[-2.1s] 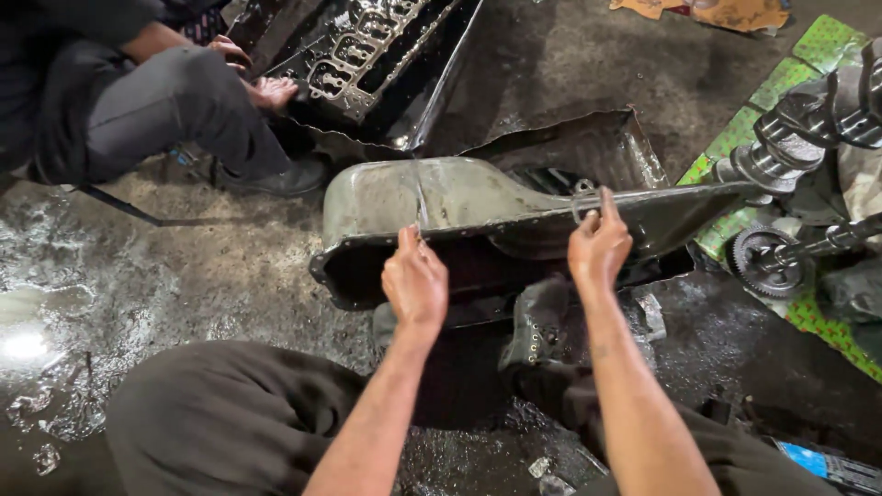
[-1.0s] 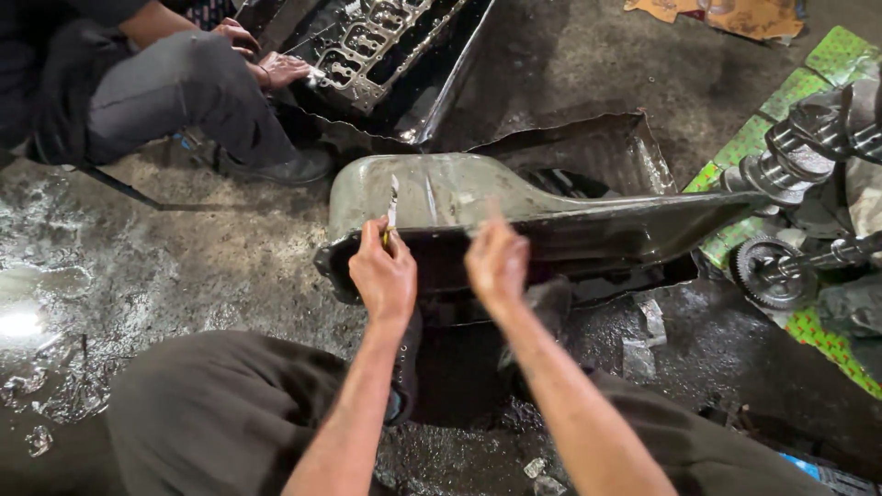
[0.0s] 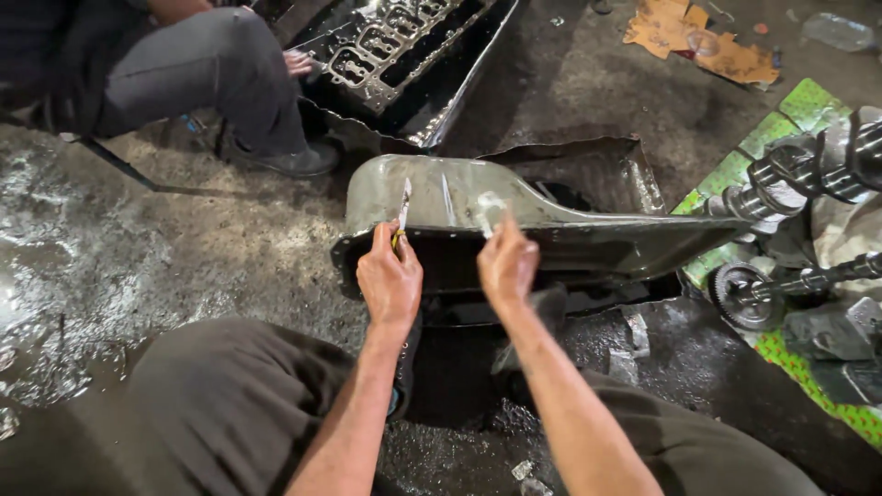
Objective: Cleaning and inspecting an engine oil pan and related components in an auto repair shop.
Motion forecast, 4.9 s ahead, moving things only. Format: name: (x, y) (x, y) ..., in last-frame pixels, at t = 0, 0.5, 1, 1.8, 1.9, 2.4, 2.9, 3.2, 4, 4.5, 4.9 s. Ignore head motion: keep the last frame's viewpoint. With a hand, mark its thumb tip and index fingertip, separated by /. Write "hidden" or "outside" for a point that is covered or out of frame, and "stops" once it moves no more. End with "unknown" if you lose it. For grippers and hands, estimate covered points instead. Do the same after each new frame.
yellow-handled knife: (402, 218) (398, 218) (379, 224) (364, 226) (366, 222) (368, 221) (369, 220) (369, 221) (373, 226) (406, 232) (411, 226)
flat metal ring flange: (492, 211) (471, 211) (582, 209) (442, 215) (426, 215) (421, 206) (404, 202) (404, 205) (531, 220) (641, 229) (579, 208)
left hand: (402, 235)/(397, 226) (398, 235)/(393, 224) (384, 239)/(383, 230) (369, 239)/(363, 231) (369, 239)/(362, 231) (370, 240)/(363, 230) (371, 239)/(363, 230) (373, 239)/(366, 230) (375, 241)/(371, 235) (409, 247)/(406, 236) (420, 239)/(416, 233)
right hand: (498, 232)/(511, 199) (483, 233)/(494, 199) (569, 222)/(578, 207) (453, 233)/(466, 201) (441, 228)/(450, 197) (421, 223)/(431, 188) (415, 221)/(424, 184) (415, 221)/(421, 183) (519, 229)/(531, 202) (629, 237)/(644, 216) (579, 225)/(582, 211)

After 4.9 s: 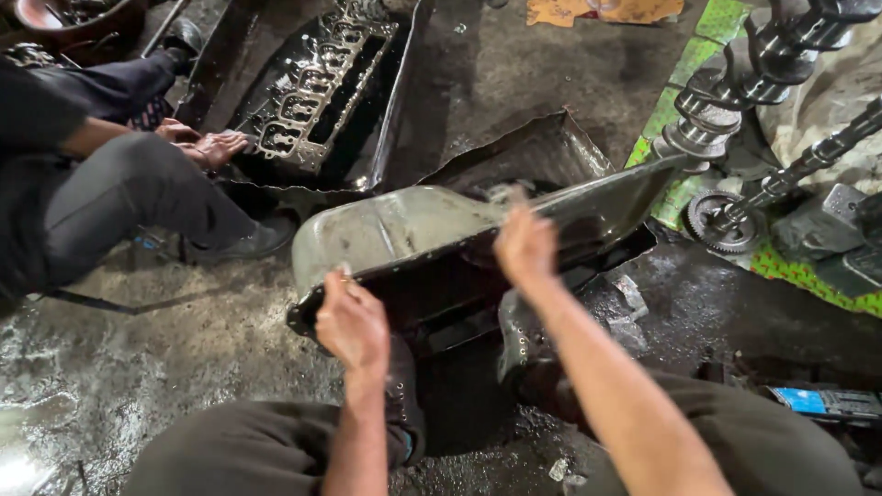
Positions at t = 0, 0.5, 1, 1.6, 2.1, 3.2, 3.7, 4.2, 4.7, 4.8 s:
gray metal oil pan: (458, 244) (468, 245) (465, 245) (472, 242) stops
yellow-handled knife: (345, 270) (364, 257) (420, 249) (420, 252) (419, 249) (464, 233) stops
flat metal ring flange: (506, 201) (518, 204) (499, 208) (525, 209) (576, 191) (585, 178) (608, 176) (641, 168) (629, 179) (579, 191)
left hand: (356, 280)/(351, 275) (381, 266)/(375, 266) (422, 265)/(416, 256) (423, 270)/(416, 259) (423, 266)/(417, 255) (465, 249)/(459, 241) stops
right hand: (509, 217)/(510, 203) (536, 213)/(538, 187) (528, 225)/(527, 201) (551, 214)/(549, 188) (604, 191)/(603, 164) (599, 194)/(597, 179) (617, 180)/(608, 164) (641, 177)/(644, 150) (633, 186)/(635, 157) (604, 198)/(601, 169)

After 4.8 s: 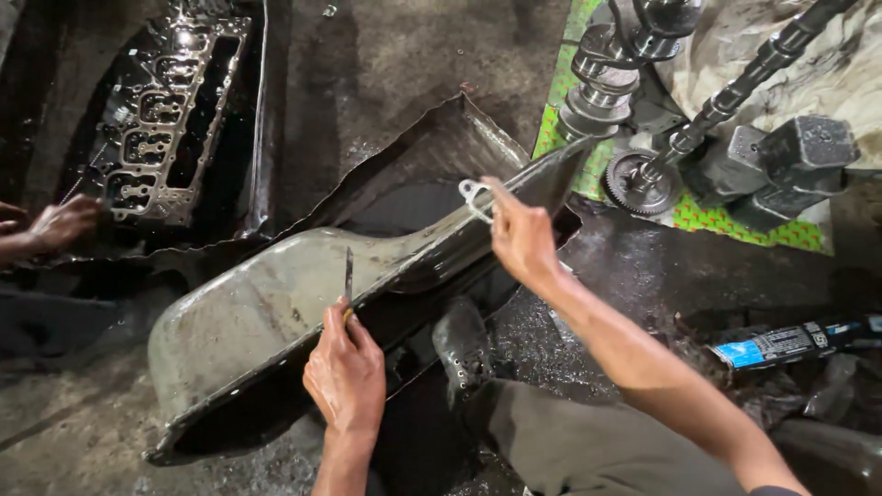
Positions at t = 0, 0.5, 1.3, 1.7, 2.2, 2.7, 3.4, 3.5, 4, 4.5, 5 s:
yellow-handled knife: (347, 293) (349, 294) (349, 295) (346, 297) (370, 289) (418, 258) (389, 277) (395, 267) (343, 302) (348, 310) (368, 300)
flat metal ring flange: (480, 200) (537, 167) (493, 189) (524, 176) (436, 224) (469, 190) (407, 250) (421, 225) (465, 209) (404, 253) (402, 257)
left hand: (353, 316)/(344, 301) (353, 319)/(343, 303) (352, 319)/(344, 302) (350, 320)/(342, 305) (376, 307)/(369, 297) (416, 286)/(410, 274) (398, 299)/(390, 286) (398, 293)/(389, 283) (362, 314)/(354, 304) (352, 332)/(350, 327) (366, 327)/(359, 321)
right hand: (508, 202)/(498, 169) (533, 185)/(527, 153) (521, 196)/(514, 162) (530, 194)/(525, 169) (469, 218)/(461, 190) (496, 206)/(488, 171) (443, 245)/(433, 212) (447, 237)/(439, 205) (465, 225)/(459, 188) (439, 255)/(429, 225) (440, 259)/(430, 236)

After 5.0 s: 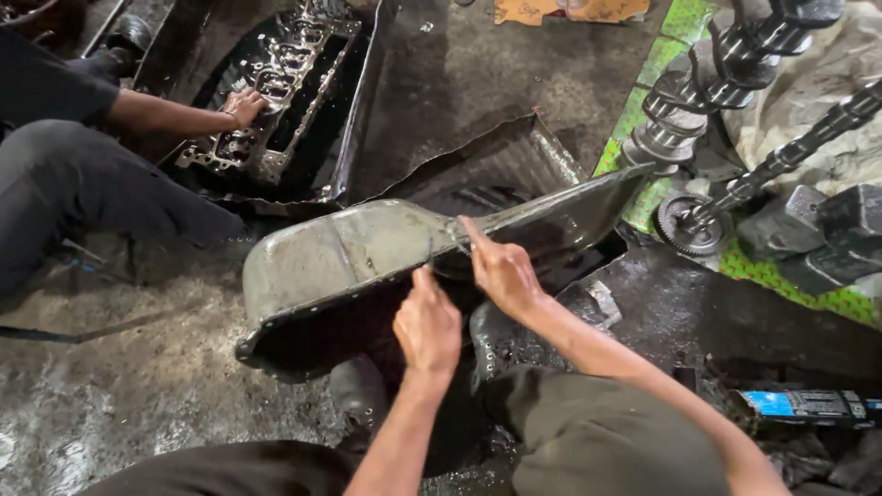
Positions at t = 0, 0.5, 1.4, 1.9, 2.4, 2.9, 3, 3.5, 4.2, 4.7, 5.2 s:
yellow-handled knife: (430, 260) (412, 265) (315, 286) (368, 263) (424, 253) (387, 266) (432, 254) (429, 259) (395, 261) stops
flat metal ring flange: (460, 236) (469, 222) (580, 195) (564, 182) (553, 191) (574, 194) (493, 214) (544, 203) (533, 194) (547, 198) (609, 191)
left hand: (425, 282)/(419, 277) (402, 283)/(398, 285) (327, 301)/(321, 303) (381, 278)/(376, 282) (434, 270)/(426, 261) (402, 279)/(394, 276) (431, 274)/(423, 271) (434, 277)/(425, 271) (399, 283)/(389, 271) stops
right hand: (493, 243)/(488, 221) (502, 230)/(498, 198) (579, 202)/(577, 175) (562, 200)/(566, 188) (554, 205)/(557, 173) (571, 203)/(576, 173) (511, 226)/(511, 197) (557, 219)/(554, 198) (556, 203)/(557, 171) (567, 206)/(571, 177) (609, 190)/(606, 195)

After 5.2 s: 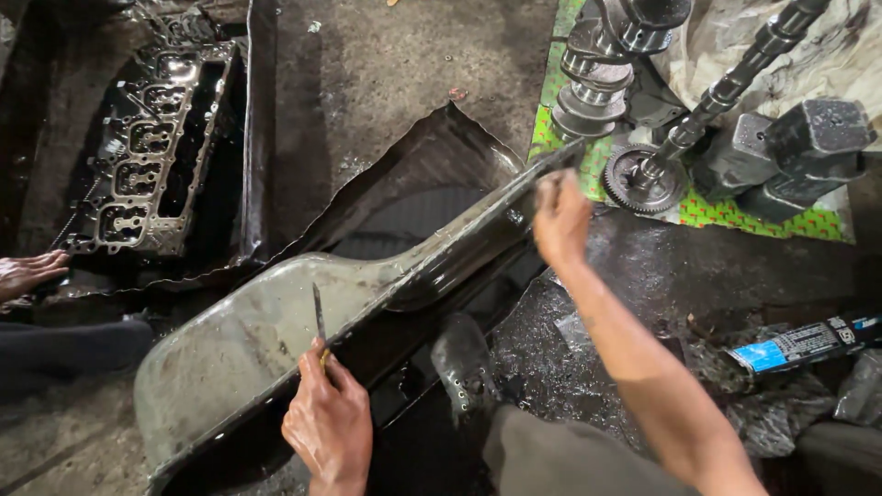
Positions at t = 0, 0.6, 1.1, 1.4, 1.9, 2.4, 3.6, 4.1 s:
flat metal ring flange: (549, 183) (547, 197) (581, 164) (580, 160) (593, 132) (579, 146) (581, 155) (512, 186)
right hand: (548, 182)/(547, 188) (547, 187)/(545, 194) (572, 168)/(569, 173) (574, 158)/(581, 156) (591, 139)/(596, 103) (579, 156)/(584, 119) (578, 167)/(582, 122) (535, 202)/(518, 161)

